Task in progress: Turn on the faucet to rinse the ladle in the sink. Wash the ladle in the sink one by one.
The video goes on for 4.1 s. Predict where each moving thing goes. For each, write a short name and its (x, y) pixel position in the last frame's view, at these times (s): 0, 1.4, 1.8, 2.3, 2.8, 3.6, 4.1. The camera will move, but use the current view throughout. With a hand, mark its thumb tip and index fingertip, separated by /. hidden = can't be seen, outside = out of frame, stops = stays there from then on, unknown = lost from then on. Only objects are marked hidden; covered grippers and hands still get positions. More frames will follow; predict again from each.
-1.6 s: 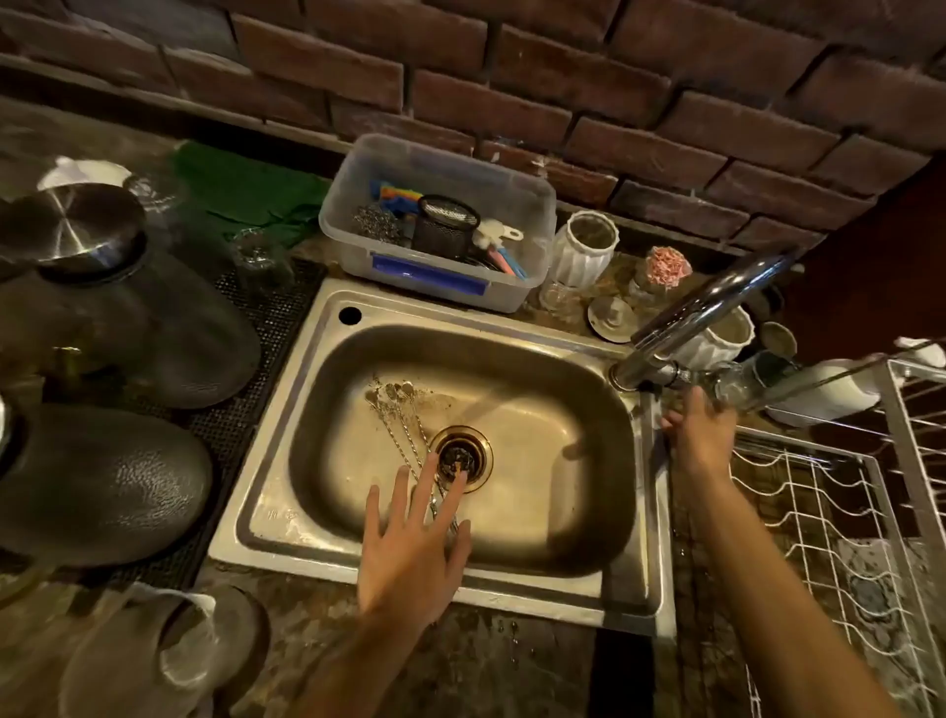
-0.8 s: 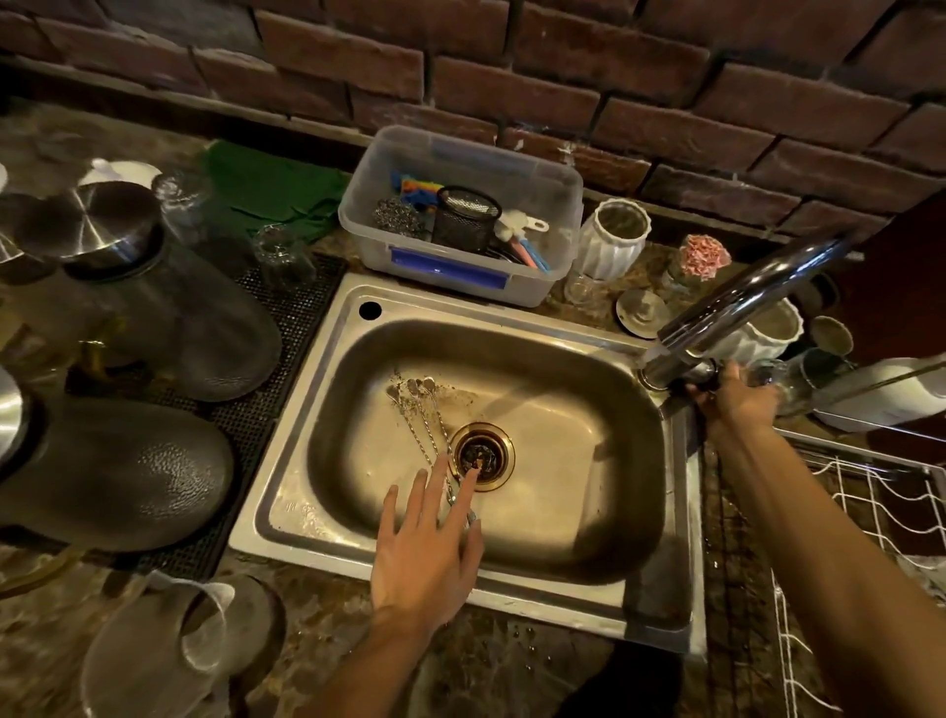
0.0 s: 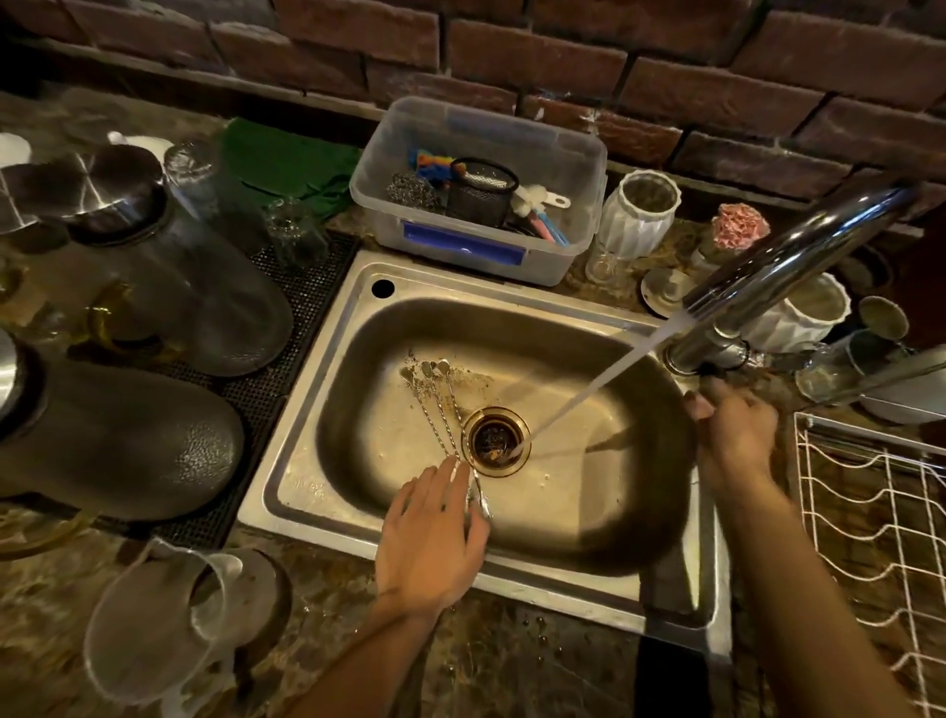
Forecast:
twisted metal bar spoon with fork end: (466, 437) (469, 439) (487, 442) (518, 438) (531, 451) (564, 487) (581, 507)
left hand: (478, 508)/(467, 468) (452, 419)/(461, 414) (474, 430)/(478, 423) (511, 421)/(518, 410) (526, 426)/(526, 420) (537, 424)/(540, 415) (541, 408)/(547, 407)
right hand: (699, 397)/(710, 381) (475, 448)/(472, 453) (486, 444)/(485, 450) (517, 452)/(517, 456) (533, 446)/(531, 480) (564, 489)/(543, 512) (579, 508)/(559, 534)

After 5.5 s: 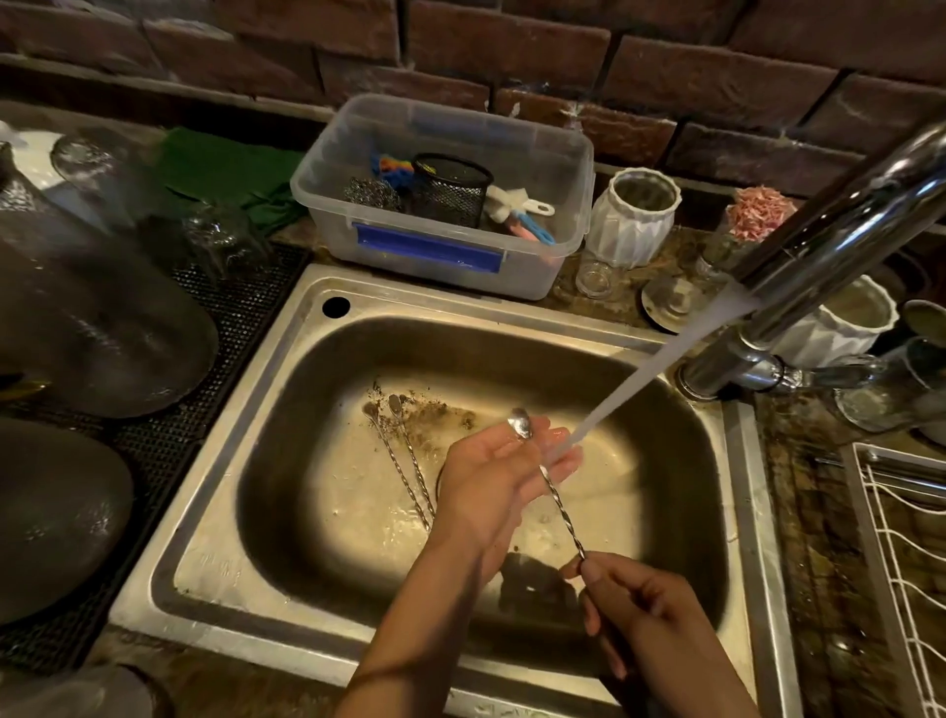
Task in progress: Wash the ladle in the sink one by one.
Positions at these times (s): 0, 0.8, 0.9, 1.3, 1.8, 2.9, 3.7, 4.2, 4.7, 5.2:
twisted metal bar spoon with fork end: (578, 548) (541, 449) (536, 432) (508, 388) (485, 378) (529, 449) (575, 537) (597, 571) (565, 532) (520, 489)
left hand: (548, 442)/(553, 433) (534, 406)/(549, 386) (530, 389)/(543, 370) (498, 351)/(515, 333) (468, 346)/(488, 317) (535, 440)/(551, 435) (534, 455)/(559, 453) (527, 457)/(551, 463) (537, 464)/(543, 454) (516, 458)/(528, 453)
right hand: (582, 567)/(557, 586) (555, 457)/(529, 492) (564, 450)/(518, 464) (560, 440)/(508, 447) (537, 452)/(512, 432) (578, 522)/(559, 515) (630, 652)/(615, 654) (665, 713)/(646, 705) (600, 600)/(584, 590) (524, 511)/(519, 513)

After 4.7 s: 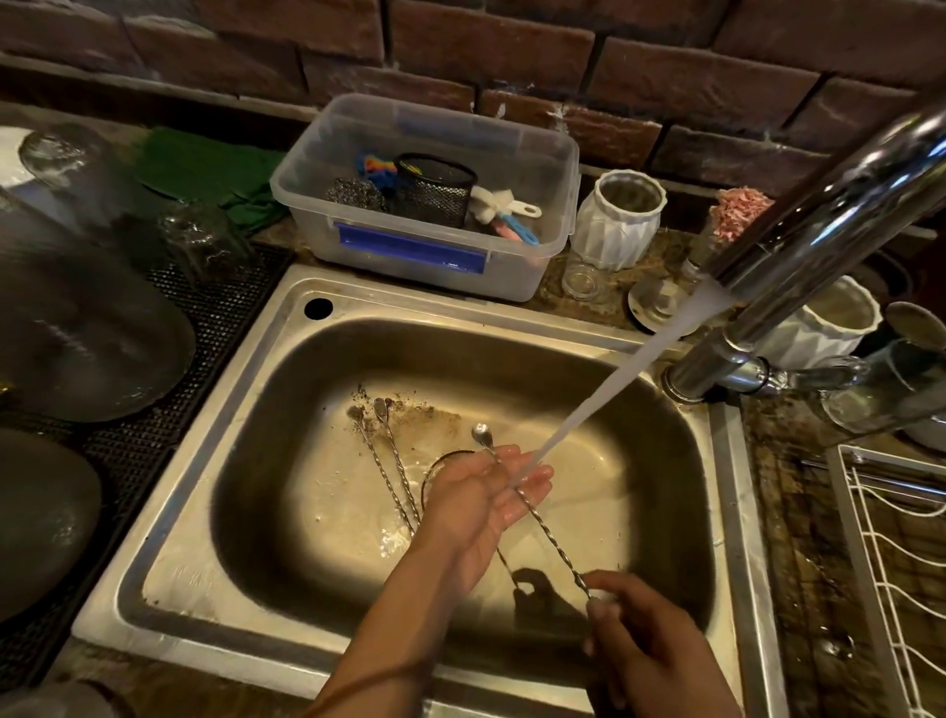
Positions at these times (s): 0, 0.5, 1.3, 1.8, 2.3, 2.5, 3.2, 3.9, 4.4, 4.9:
twisted metal bar spoon with fork end: (550, 537) (506, 493) (543, 515) stops
twisted metal bar spoon with fork end: (409, 494) (409, 494) (409, 494) (409, 494) (407, 492) (408, 490) (443, 492) (494, 524) (515, 527) (536, 550)
left hand: (522, 468)/(528, 458) (501, 462)/(513, 457) (384, 467)/(390, 441) (360, 477)/(364, 451) (359, 482)/(367, 448) (363, 475)/(371, 446) (406, 467)/(409, 453) (475, 463)/(474, 448) (495, 455)/(500, 442) (509, 451)/(515, 445)
right hand: (585, 607)/(569, 597) (509, 516)/(504, 519) (541, 524)/(542, 516) (454, 458)/(449, 468) (405, 480)/(408, 487) (415, 484)/(411, 495) (444, 483)/(447, 494) (488, 503)/(491, 521) (499, 501)/(490, 525) (521, 527)/(532, 578)

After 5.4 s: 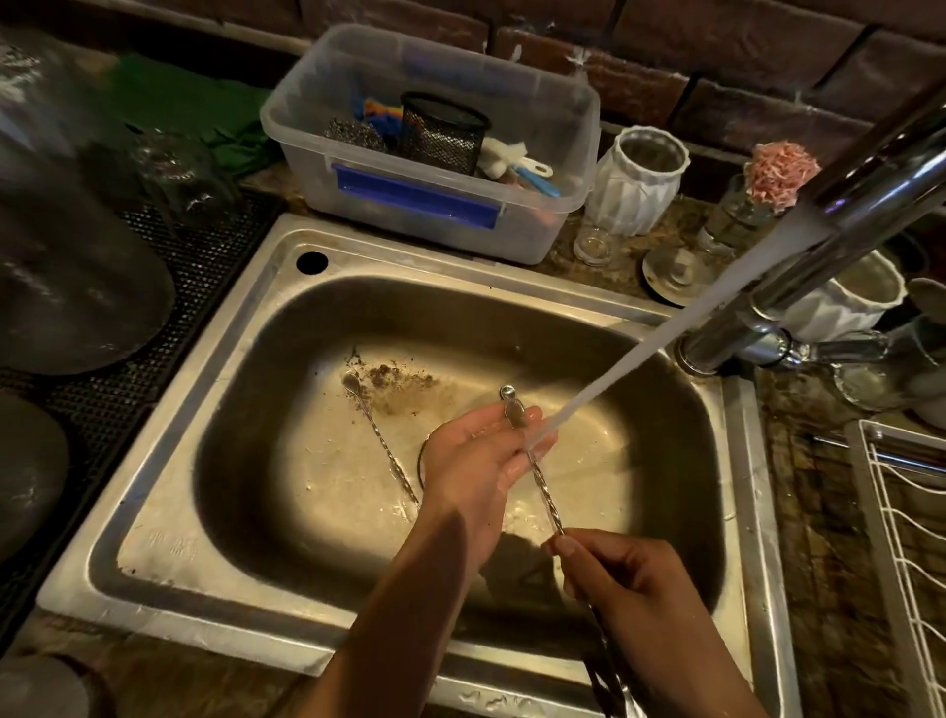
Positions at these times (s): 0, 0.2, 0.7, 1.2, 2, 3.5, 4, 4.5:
twisted metal bar spoon with fork end: (566, 548) (572, 554) (582, 561) (601, 563) (582, 553) (519, 412) (501, 371) (470, 373)
left hand: (534, 435)/(528, 411) (537, 419)/(531, 407) (527, 419)/(536, 418) (514, 393)/(548, 425) (556, 431)/(553, 415) (511, 363)/(533, 349) (488, 325)/(512, 306) (452, 330)/(478, 306)
right hand: (553, 535)/(551, 579) (558, 539)/(546, 572) (569, 560)/(548, 572) (602, 570)/(577, 594) (562, 557)/(552, 568) (565, 384)/(497, 417) (573, 394)/(503, 427) (506, 430)/(487, 426)

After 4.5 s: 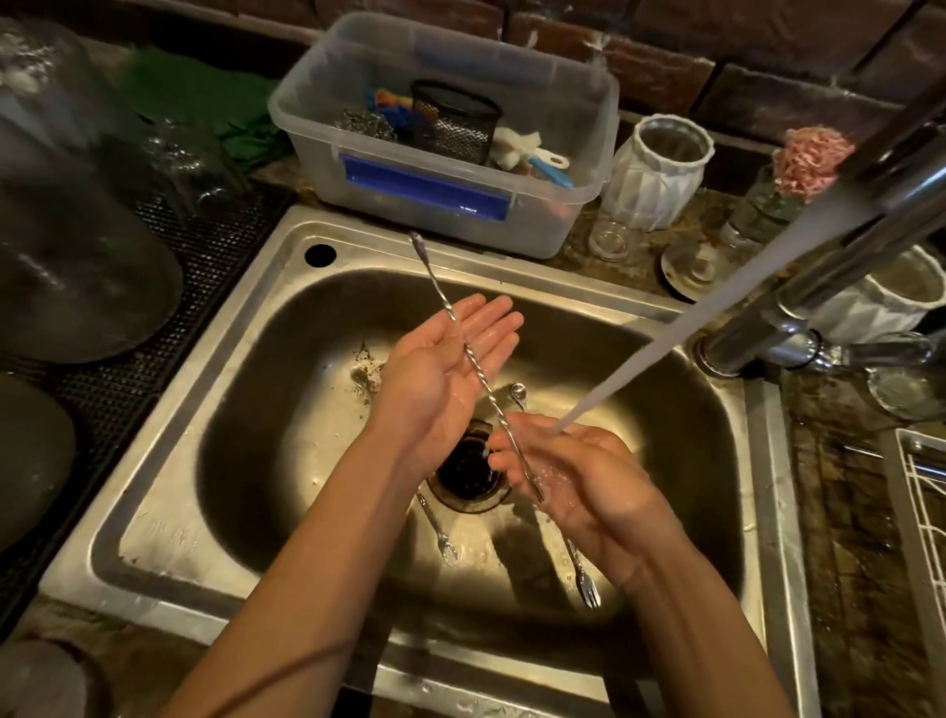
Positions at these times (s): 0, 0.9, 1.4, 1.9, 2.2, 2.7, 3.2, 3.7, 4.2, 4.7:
twisted metal bar spoon with fork end: (477, 369) (499, 377) (502, 381) (526, 431) (540, 451) (551, 479) (569, 506) (579, 548) (553, 516) (515, 490)
left hand: (461, 325)/(489, 300) (522, 374)/(515, 327) (513, 378)/(518, 338) (522, 400)/(546, 388) (532, 417)/(558, 406) (528, 417)/(553, 417) (526, 409)/(538, 407) (510, 412)/(532, 430) (537, 457)/(544, 458) (503, 455)/(513, 454)
right hand: (514, 429)/(495, 425) (519, 415)/(502, 411) (521, 437)/(501, 412) (548, 479)/(520, 451) (561, 490)/(529, 459) (568, 524)/(545, 501) (591, 566)/(568, 541) (604, 618)/(584, 602) (570, 562)/(548, 547) (517, 494)/(512, 504)

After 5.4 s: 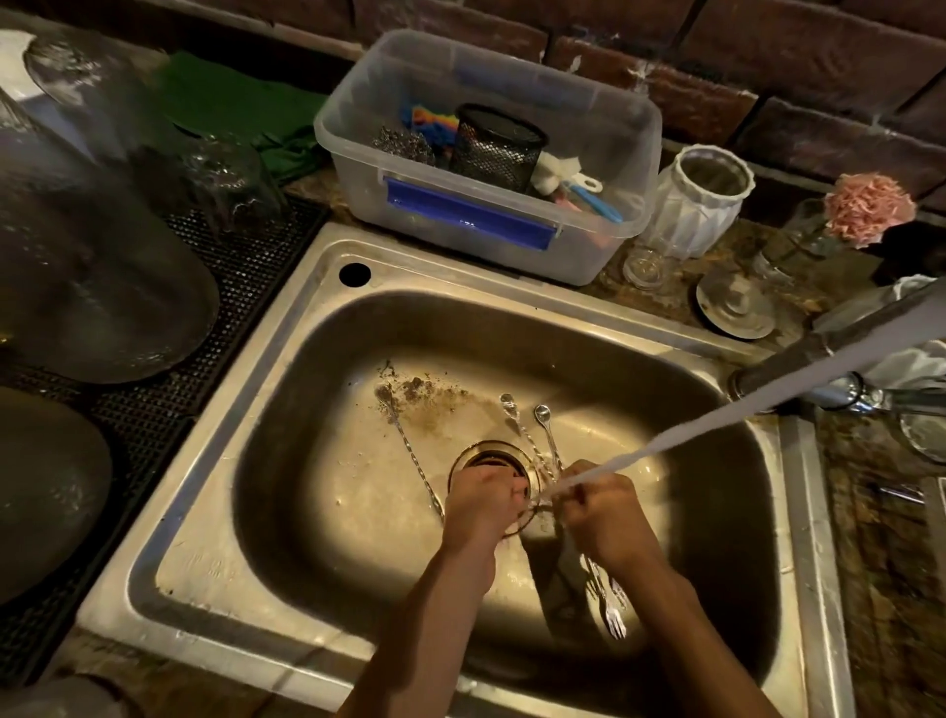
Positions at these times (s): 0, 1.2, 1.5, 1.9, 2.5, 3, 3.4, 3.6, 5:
twisted metal bar spoon with fork end: (424, 483) (429, 488) (425, 483) (451, 494) (508, 505) (536, 507) (556, 526) (572, 540) (611, 598)
left hand: (512, 483)/(529, 479) (394, 467)/(403, 447) (390, 464)/(401, 440) (401, 463)/(414, 443) (494, 466)/(510, 465) (530, 466)/(533, 454) (548, 486)/(557, 464) (561, 488)/(564, 468) (564, 466)/(551, 445)
right hand: (565, 499)/(556, 506) (433, 484)/(441, 493) (436, 480)/(438, 478) (449, 511)/(458, 514) (496, 516)/(509, 524) (532, 493)/(532, 551) (558, 514)/(557, 574) (571, 529)/(567, 587) (614, 597)/(593, 626)

